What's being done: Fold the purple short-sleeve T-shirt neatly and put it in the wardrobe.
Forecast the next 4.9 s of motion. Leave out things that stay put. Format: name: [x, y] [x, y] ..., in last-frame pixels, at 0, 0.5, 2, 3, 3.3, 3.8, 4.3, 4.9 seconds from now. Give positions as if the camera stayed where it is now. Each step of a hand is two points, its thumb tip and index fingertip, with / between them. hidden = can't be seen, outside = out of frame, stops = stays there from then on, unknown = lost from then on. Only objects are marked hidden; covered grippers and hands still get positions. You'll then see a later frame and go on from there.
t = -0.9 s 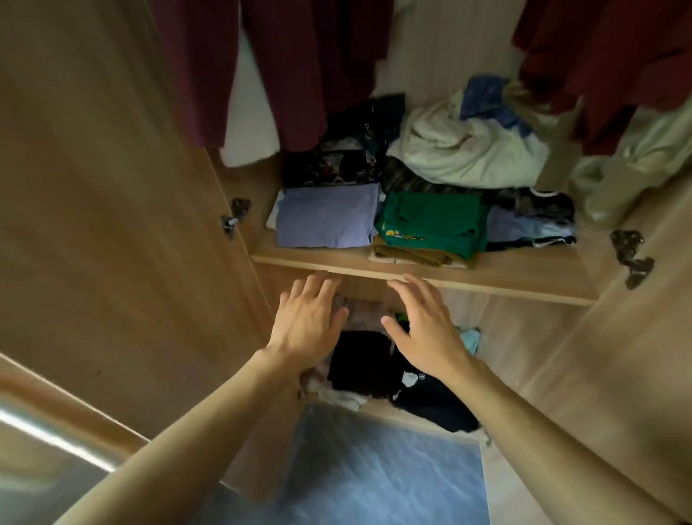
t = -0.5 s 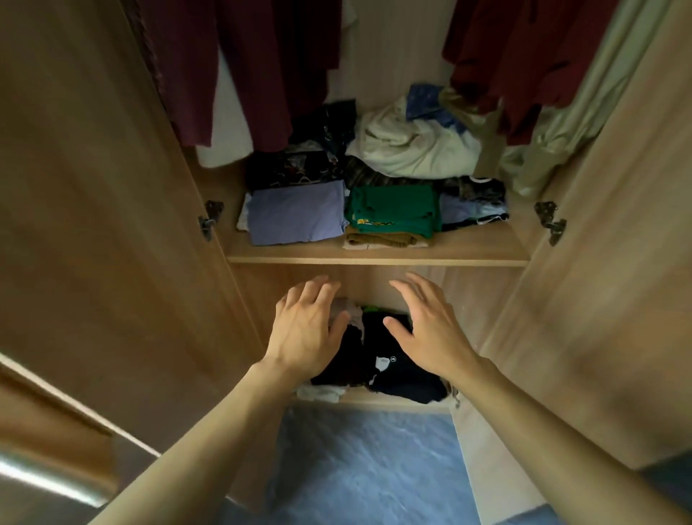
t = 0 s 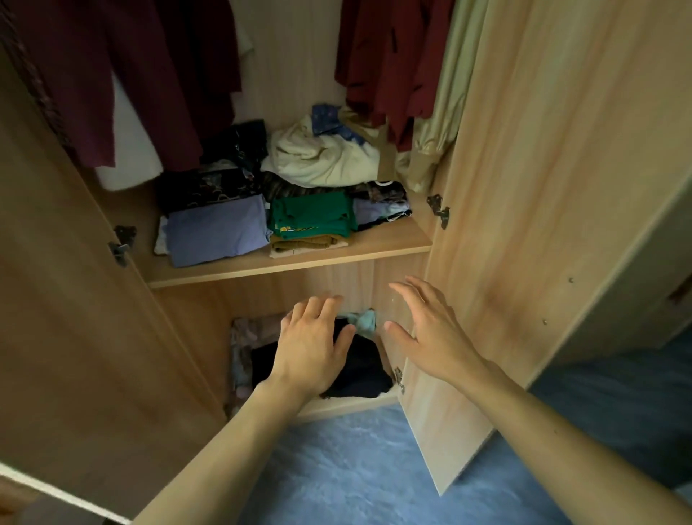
light wooden wardrobe door with brass handle: [541, 217] [541, 217] [549, 107] [398, 109] [390, 104] [387, 98] [384, 101] [377, 102]
left hand: [351, 324]/[339, 300] [457, 278]/[443, 250] [514, 278]/[513, 240] [334, 232]/[321, 188] [310, 209]/[297, 173] [307, 195]/[286, 157] [304, 203]/[279, 168] [228, 194]/[197, 150]
right hand: [389, 320]/[393, 281] [524, 272]/[532, 226] [537, 245]/[568, 173] [345, 205]/[339, 141] [324, 191]/[325, 135] [331, 187]/[319, 139] [317, 179]/[316, 136] [231, 173]/[234, 142]

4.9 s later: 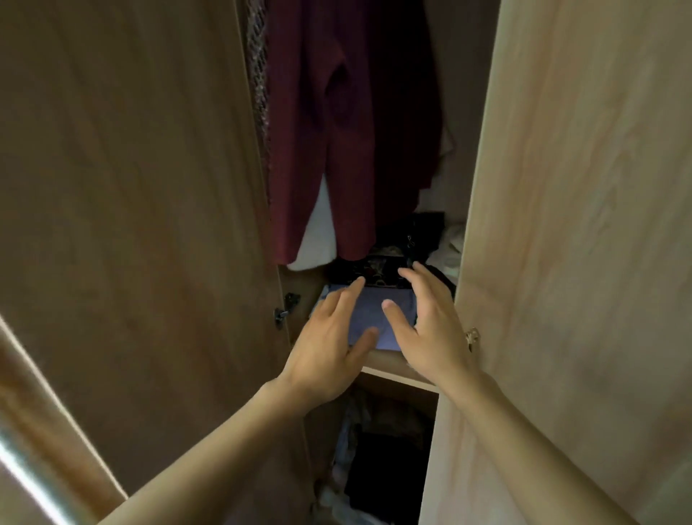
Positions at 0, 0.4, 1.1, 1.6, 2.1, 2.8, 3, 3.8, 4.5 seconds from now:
light wooden wardrobe door with brass handle: [584, 238] [584, 238] [584, 238] [584, 238] [584, 238] [584, 238] [584, 238] [595, 220] [590, 225]
light wooden wardrobe door with brass handle: [146, 238] [146, 238] [157, 214] [228, 212] [300, 214] [351, 209] [348, 202] [346, 205] [346, 214]
left hand: [376, 325]/[361, 273] [195, 326]/[189, 278] [34, 329]/outside [115, 345]/[82, 259] [282, 334]/[297, 262] [389, 303]/[410, 234] [407, 300]/[426, 229] [419, 264]/[444, 217] [413, 257]/[444, 218]
right hand: [387, 300]/[400, 265] [231, 323]/[255, 284] [119, 373]/[173, 313] [194, 395]/[204, 331] [293, 400]/[327, 315] [386, 362]/[437, 272] [405, 320]/[443, 259] [471, 283]/[503, 233] [482, 306]/[504, 237]

